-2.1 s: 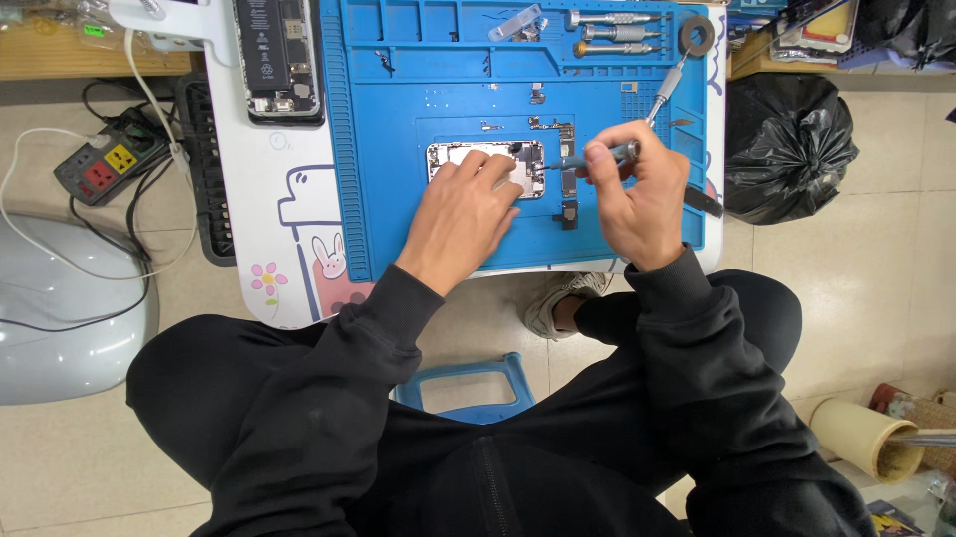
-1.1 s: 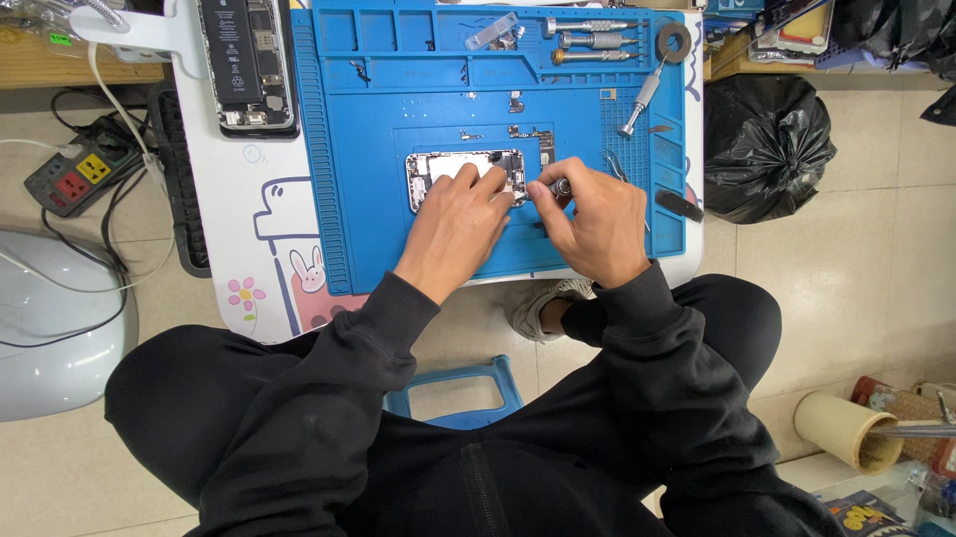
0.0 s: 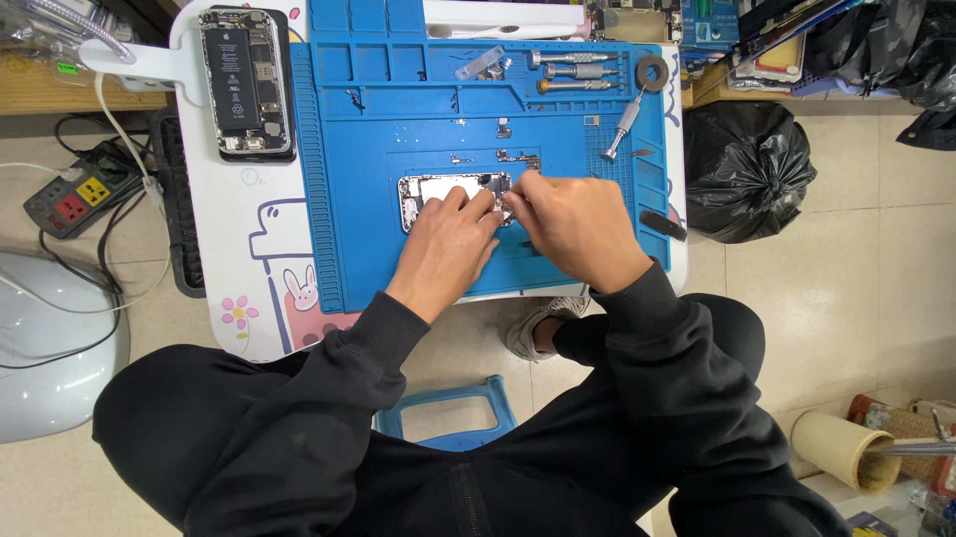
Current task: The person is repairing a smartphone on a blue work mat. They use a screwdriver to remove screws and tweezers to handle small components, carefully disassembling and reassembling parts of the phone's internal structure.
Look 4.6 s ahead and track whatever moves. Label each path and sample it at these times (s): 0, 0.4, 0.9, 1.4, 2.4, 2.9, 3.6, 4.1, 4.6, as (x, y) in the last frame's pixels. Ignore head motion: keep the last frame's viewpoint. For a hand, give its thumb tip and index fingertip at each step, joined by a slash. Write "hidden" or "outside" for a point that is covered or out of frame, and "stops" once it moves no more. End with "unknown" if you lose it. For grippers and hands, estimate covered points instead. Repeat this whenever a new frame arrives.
right hand: (519, 189)/(525, 198) (521, 203)/(514, 189) stops

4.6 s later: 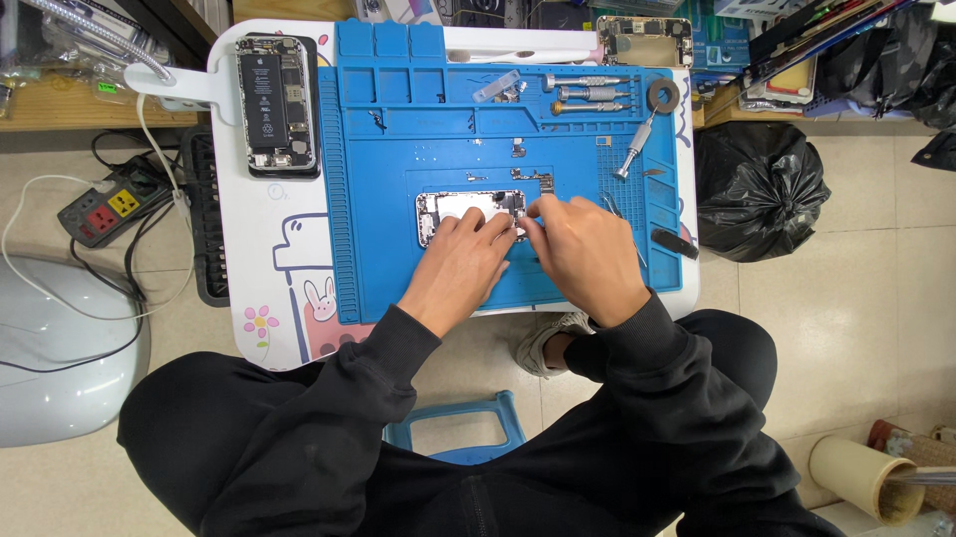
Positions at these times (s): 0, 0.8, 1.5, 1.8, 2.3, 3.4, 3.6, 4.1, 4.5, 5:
light blue precision screwdriver: hidden (531, 225) (535, 230) (538, 235) (546, 235) stops
right hand: (536, 223)/(536, 215) (531, 229)/(527, 219) (531, 228)/(536, 220) (532, 231)/(531, 221) (535, 232)/(534, 218) (531, 232)/(535, 217) (528, 234)/(529, 221) (530, 234)/(533, 221) (540, 231)/(537, 217) (542, 241)/(534, 221)

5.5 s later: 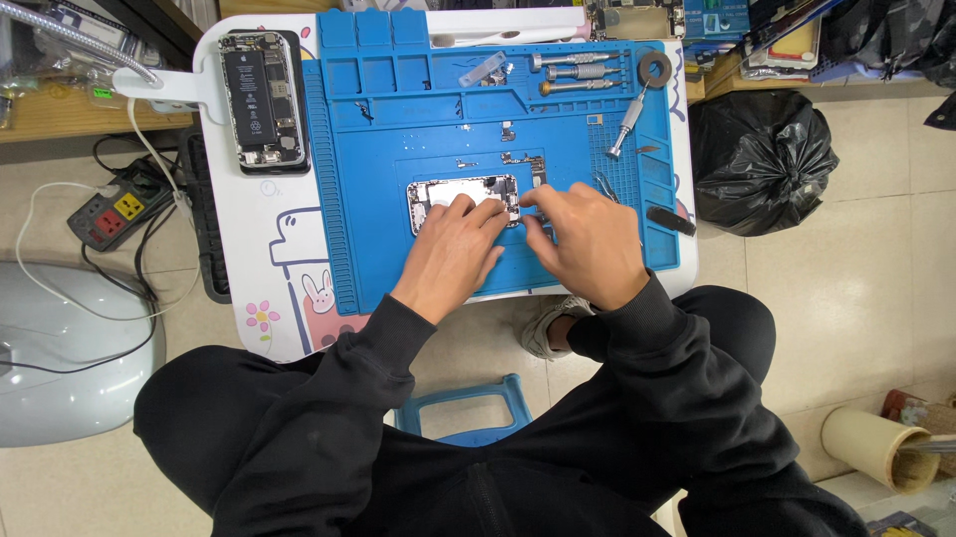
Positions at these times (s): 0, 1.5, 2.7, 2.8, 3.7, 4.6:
light blue precision screwdriver: (541, 221) (543, 211) (539, 213) (540, 213) (563, 197) (668, 122)
right hand: (532, 215)/(528, 204) (528, 212)/(531, 203) (523, 209)/(524, 199) (524, 210)/(525, 200) (544, 197)/(549, 192) (669, 131)/(670, 122)

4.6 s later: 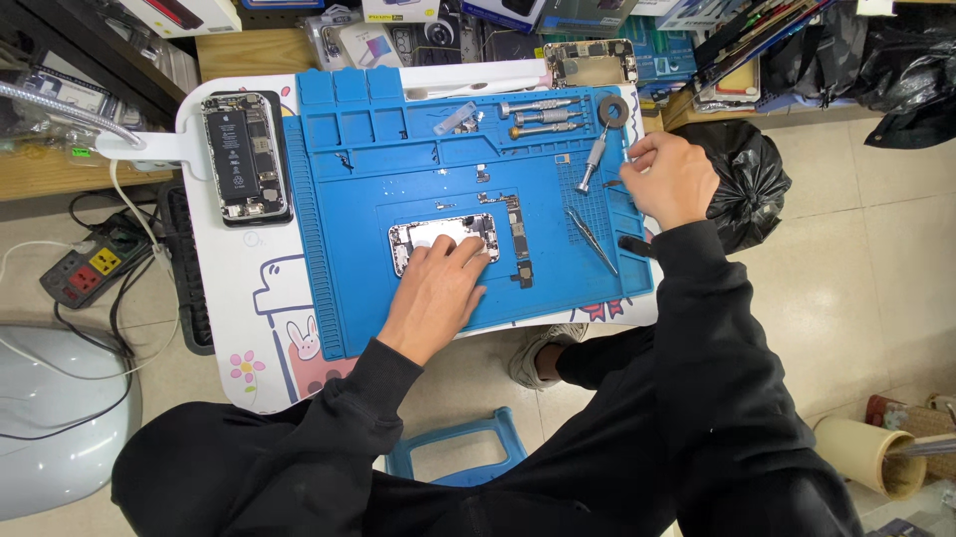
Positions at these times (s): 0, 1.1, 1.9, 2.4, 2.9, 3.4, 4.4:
curved metal tweezers: (592, 240) (583, 258) (520, 265) (495, 274) (491, 273) (492, 272) (500, 273)
right hand: (632, 169)/(632, 160) (594, 249)/(599, 243) (550, 240)/(545, 243) (516, 253)/(513, 254) stops

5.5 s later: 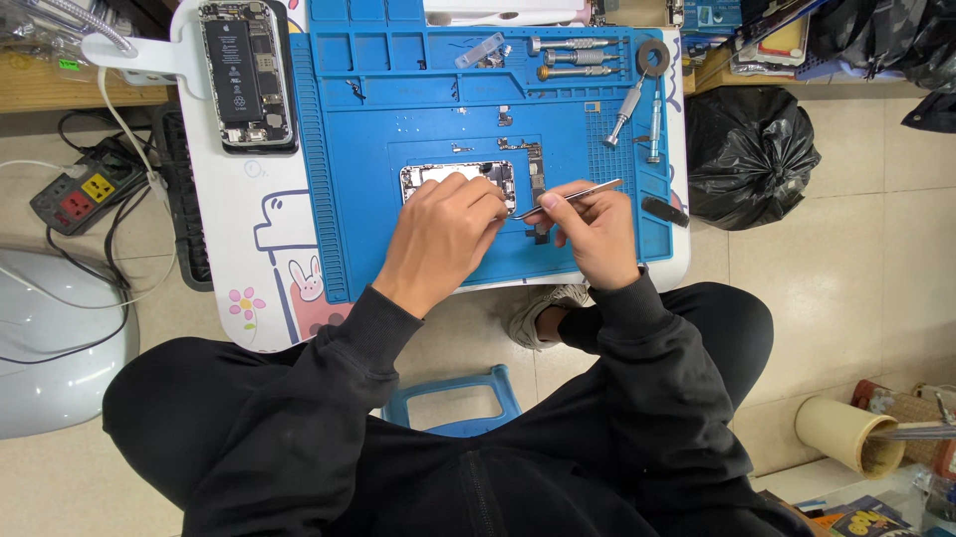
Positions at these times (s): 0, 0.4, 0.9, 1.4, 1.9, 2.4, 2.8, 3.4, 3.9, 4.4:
curved metal tweezers: (571, 198) (562, 204) (563, 202) (587, 215) (576, 225) (573, 227) (570, 227) (500, 250) (462, 270) (461, 268)
left hand: (495, 218)/(494, 217) (496, 224)/(491, 227) (496, 223)/(498, 227) (494, 212)/(503, 213) (494, 214)/(504, 213) (495, 212)/(502, 213) (491, 214)/(498, 215) (408, 190)/(415, 175) (402, 214)/(400, 184) (409, 217)/(406, 186)
right hand: (543, 197)/(538, 202) (540, 199)/(533, 208) (541, 201)/(533, 206) (543, 212)/(551, 202) (531, 217)/(533, 219) (529, 221)/(531, 222) (527, 221)/(528, 221) (477, 242)/(472, 239) (443, 259)/(432, 257) (442, 255)/(430, 254)

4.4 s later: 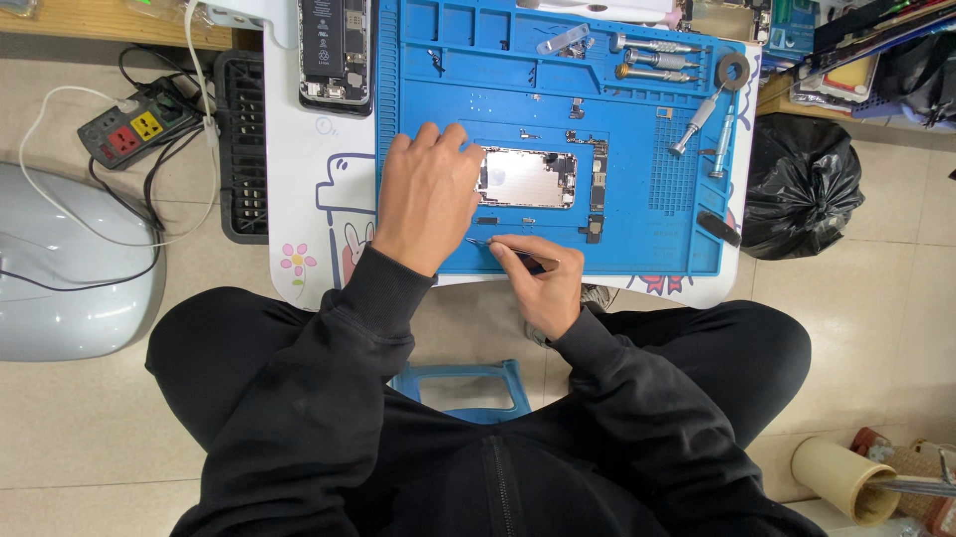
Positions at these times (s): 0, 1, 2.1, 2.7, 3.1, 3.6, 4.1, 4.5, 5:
light blue precision screwdriver: (724, 140) (724, 140) (724, 140) (739, 132) (723, 167) (630, 178) (618, 183) (612, 185) hidden
curved metal tweezers: (518, 255) (684, 186) (658, 195) (658, 195) (658, 195) (658, 195) hidden hidden hidden
left hand: (470, 197)/(474, 165) (526, 214)/(535, 192) (559, 215)/(561, 187) (555, 213)/(553, 166) (554, 207)/(550, 165) (555, 215)/(564, 177) (553, 217)/(563, 185) (551, 220)/(564, 191) (551, 221)/(562, 194)
right hand: (500, 239)/(489, 237) (674, 169)/(671, 151) (679, 178)/(683, 158) (739, 146)/(742, 152) (715, 171)/(726, 160) (620, 164)/(623, 171) (608, 173)/(616, 177) (609, 176)/(616, 175) (593, 172)/(600, 181)

